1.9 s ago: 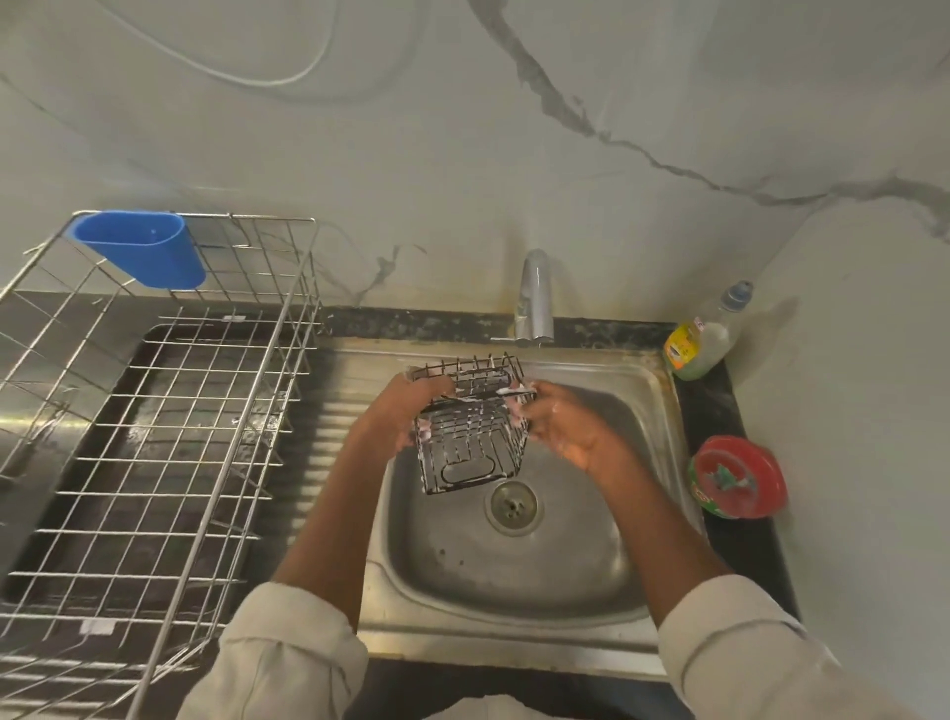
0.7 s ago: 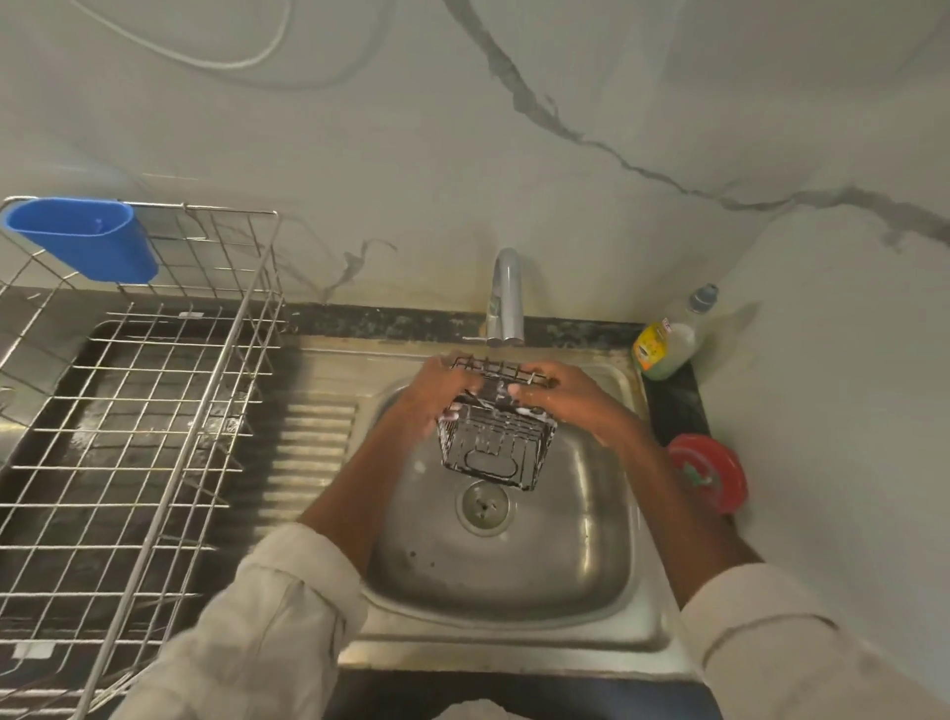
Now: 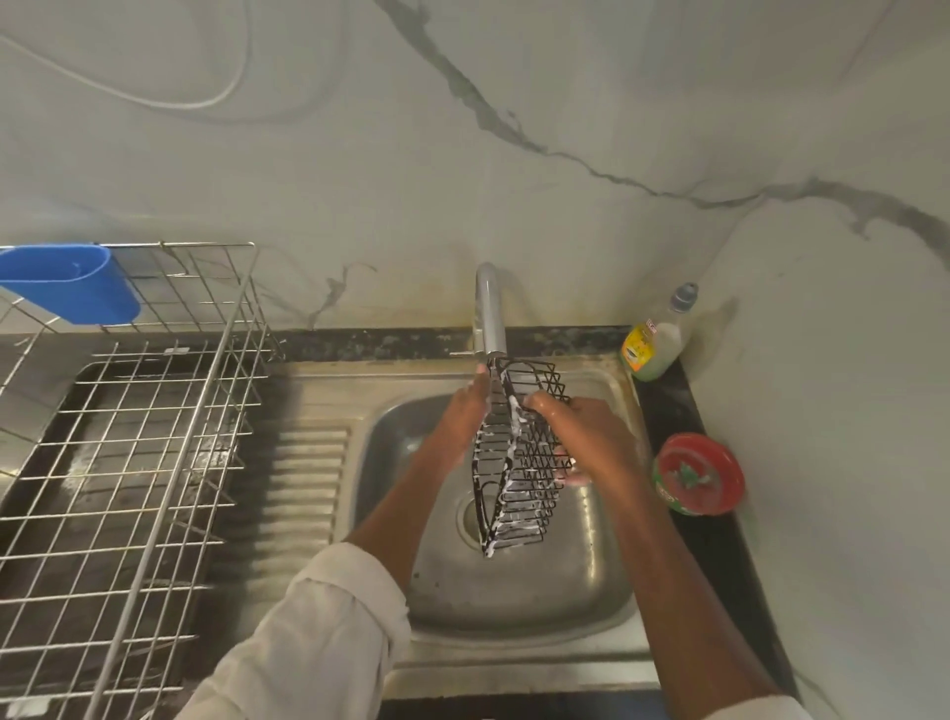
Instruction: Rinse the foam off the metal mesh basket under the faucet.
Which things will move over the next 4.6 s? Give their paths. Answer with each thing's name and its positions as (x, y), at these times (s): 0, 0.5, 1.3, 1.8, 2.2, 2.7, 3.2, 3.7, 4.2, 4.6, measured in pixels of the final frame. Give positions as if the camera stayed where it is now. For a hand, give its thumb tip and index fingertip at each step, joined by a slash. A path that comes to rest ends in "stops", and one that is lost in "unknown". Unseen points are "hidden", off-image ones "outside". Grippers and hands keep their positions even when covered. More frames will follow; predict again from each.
black wire mesh basket: (521, 453) (496, 462) (506, 439) (543, 447) (539, 461) (486, 460) (537, 458) (555, 454) (552, 423) (505, 435)
left hand: (489, 361)/(506, 384) (484, 385)/(508, 401) (477, 351)/(481, 366) (514, 355)/(521, 371) (484, 386)/(496, 399) (469, 381)/(454, 385) (515, 370)/(511, 366) (537, 371)/(533, 369) (514, 363)/(521, 368) (471, 408)/(460, 364)
right hand: (530, 396)/(546, 422) (501, 402)/(516, 436) (540, 381)/(568, 362) (574, 402)/(583, 422) (561, 420)/(567, 451) (520, 413)/(537, 414) (569, 426)/(592, 418) (578, 426)/(585, 438) (542, 447)/(611, 412) (518, 455)/(551, 403)

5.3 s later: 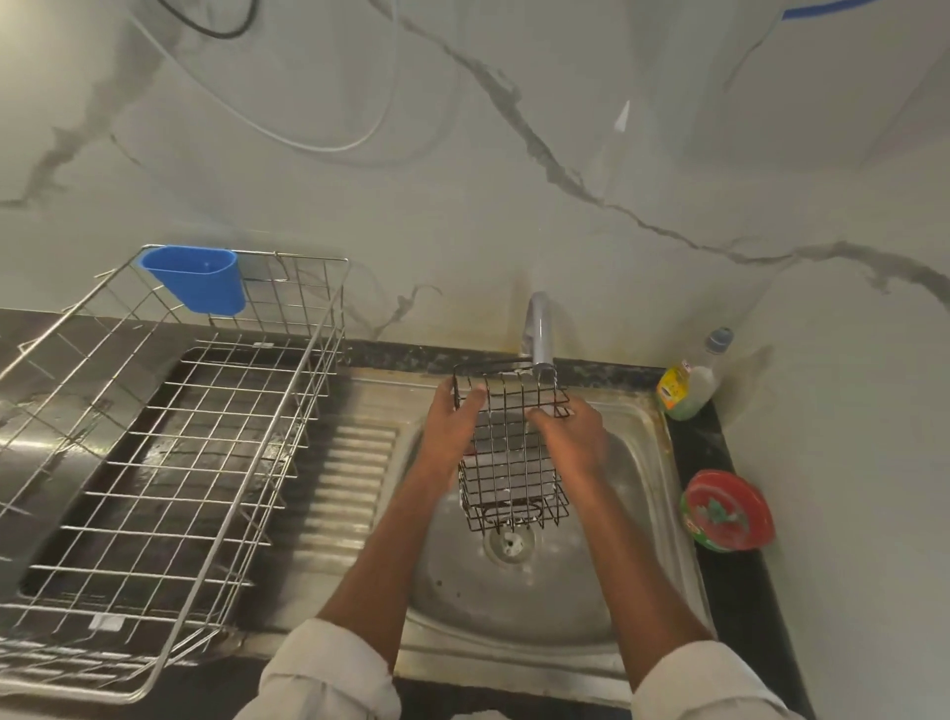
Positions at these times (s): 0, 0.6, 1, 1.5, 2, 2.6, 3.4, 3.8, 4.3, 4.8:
black wire mesh basket: (511, 451) (531, 467) (497, 470) (542, 472) (575, 469) (520, 455) (519, 448) (536, 466) (560, 466) (550, 456)
left hand: (492, 377)/(459, 373) (518, 379)/(493, 385) (481, 382)/(457, 390) (531, 383)/(508, 387) (562, 389)/(550, 373) (484, 416)/(472, 384) (488, 427)/(472, 397) (513, 421)/(519, 395) (546, 396)/(548, 384) (513, 390)/(522, 410)
right hand: (525, 410)/(552, 398) (553, 414)/(571, 428) (517, 411)/(542, 422) (568, 417)/(591, 432) (593, 442)/(653, 402) (529, 444)/(570, 391) (560, 427)/(569, 395) (588, 411)/(582, 431) (612, 424)/(606, 446) (582, 410)/(584, 431)

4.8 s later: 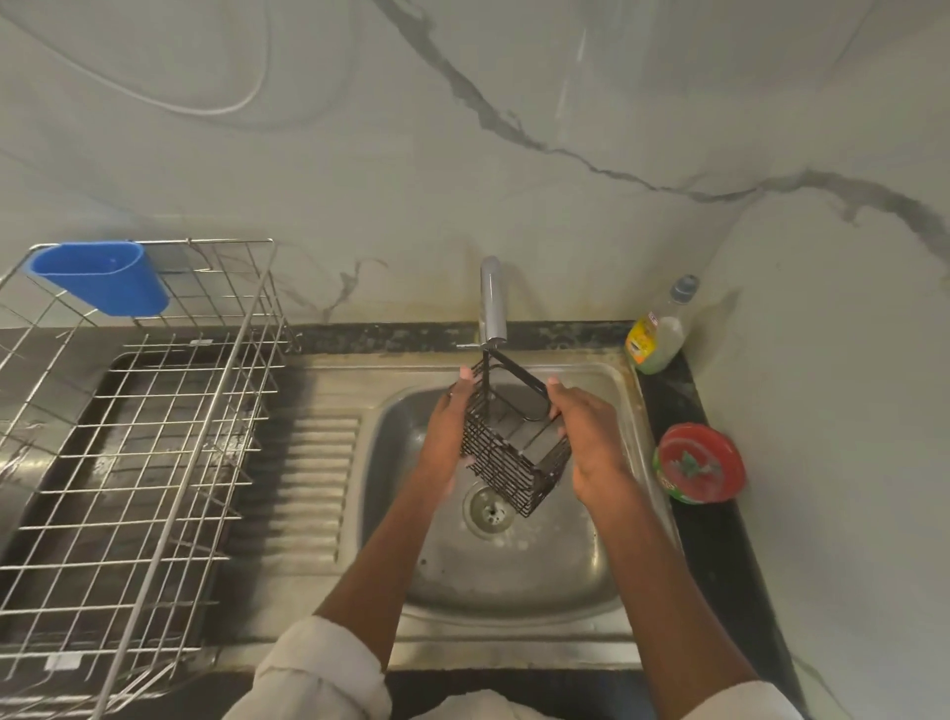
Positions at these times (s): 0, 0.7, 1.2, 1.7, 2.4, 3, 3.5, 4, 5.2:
black wire mesh basket: (514, 434) (525, 436) (493, 438) (513, 442) (488, 434) (493, 434) (538, 427) (537, 428) (514, 454)
left hand: (468, 369)/(483, 386) (495, 364)/(508, 367) (454, 376)/(480, 383) (475, 373)/(514, 381) (513, 466)/(459, 377) (483, 453)/(454, 378) (493, 391)/(512, 338) (511, 376)/(519, 358) (468, 394)/(488, 421)
right hand: (543, 383)/(546, 406) (554, 389)/(550, 410) (518, 392)/(512, 409) (538, 397)/(530, 410) (482, 406)/(489, 407) (548, 357)/(549, 368) (579, 372)/(599, 370) (542, 417)/(592, 376) (548, 390)/(583, 383)

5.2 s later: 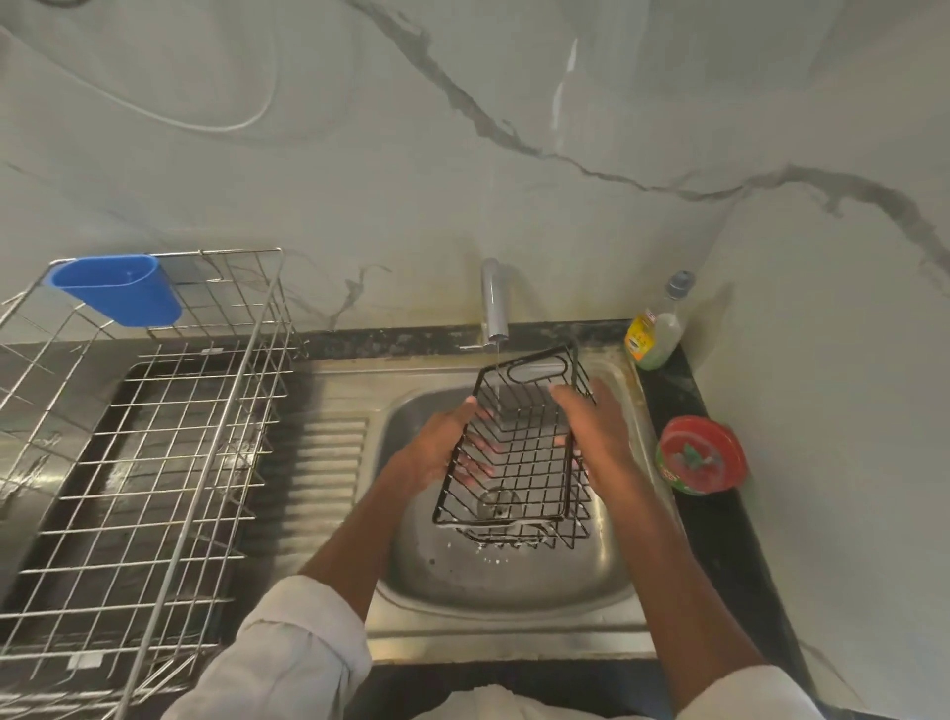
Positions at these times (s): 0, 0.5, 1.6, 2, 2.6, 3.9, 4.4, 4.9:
black wire mesh basket: (518, 448) (527, 464) (535, 442) (534, 436) (509, 416) (539, 434) (539, 428) (514, 440)
left hand: (472, 391)/(492, 417) (468, 394)/(485, 411) (513, 390)/(524, 391) (454, 384)/(479, 396) (464, 377)/(463, 383) (516, 358)/(506, 369) (542, 373)/(513, 340) (463, 351)/(478, 356)
right hand: (549, 383)/(583, 378) (567, 413)/(550, 429) (560, 398)/(619, 371) (582, 390)/(602, 423) (552, 411)/(567, 405) (564, 378)/(602, 367) (594, 394)/(602, 394) (511, 396)/(557, 387)

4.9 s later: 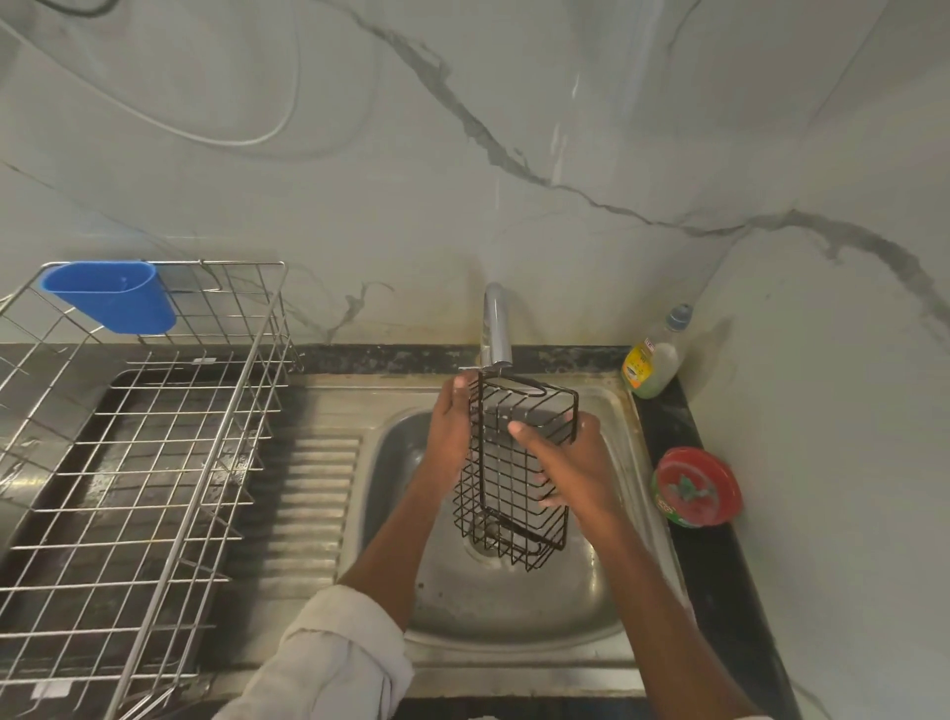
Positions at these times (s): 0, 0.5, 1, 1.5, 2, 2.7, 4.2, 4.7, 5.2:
black wire mesh basket: (514, 468) (517, 465) (470, 485) (521, 488) (521, 481) (458, 461) (483, 447) (506, 447) (500, 449)
left hand: (465, 375)/(479, 379) (470, 366)/(490, 383) (408, 404)/(421, 409) (479, 393)/(490, 411) (485, 414)/(487, 403) (405, 421)/(393, 408) (443, 427)/(418, 394) (479, 417)/(449, 381) (466, 416)/(444, 381)
right hand: (513, 424)/(557, 414) (530, 393)/(553, 396) (489, 393)/(511, 385) (572, 401)/(579, 396) (559, 416)/(563, 404) (461, 404)/(501, 364) (483, 397)/(536, 364) (520, 396)/(575, 373) (519, 395)/(555, 377)

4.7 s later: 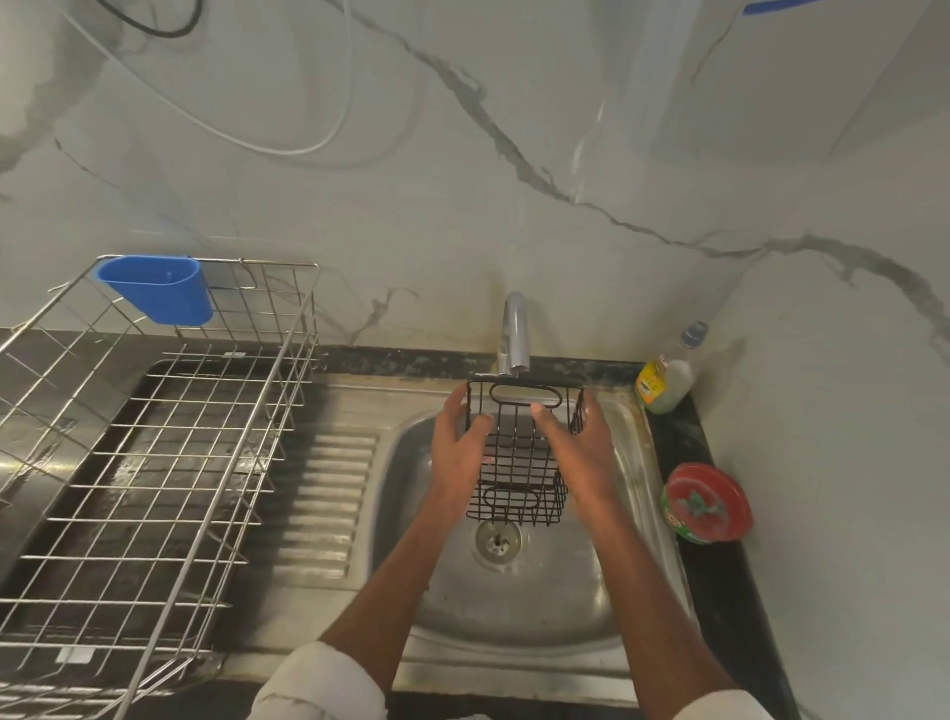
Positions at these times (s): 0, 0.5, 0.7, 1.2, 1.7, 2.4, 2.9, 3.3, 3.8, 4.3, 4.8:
black wire mesh basket: (520, 450) (514, 451) (525, 468) (552, 467) (517, 448) (478, 463) (497, 461) (460, 444) (488, 449) (477, 442) (499, 442)
left hand: (495, 418)/(468, 384) (483, 418)/(462, 384) (507, 410)/(505, 388) (556, 365)/(539, 366) (527, 468)/(504, 409) (472, 473)/(451, 418) (465, 442)/(460, 408) (422, 440)/(415, 398) (446, 433)/(444, 391) (438, 419)/(439, 388) (453, 409)/(452, 383)
right hand: (536, 400)/(590, 382) (535, 399)/(570, 385) (590, 421)/(580, 427) (592, 416)/(575, 425) (531, 395)/(523, 396) (495, 379)/(495, 386) (532, 382)/(532, 391) (511, 368)/(492, 381) (544, 377)/(519, 386) (533, 379)/(503, 391) (555, 377)/(537, 385)

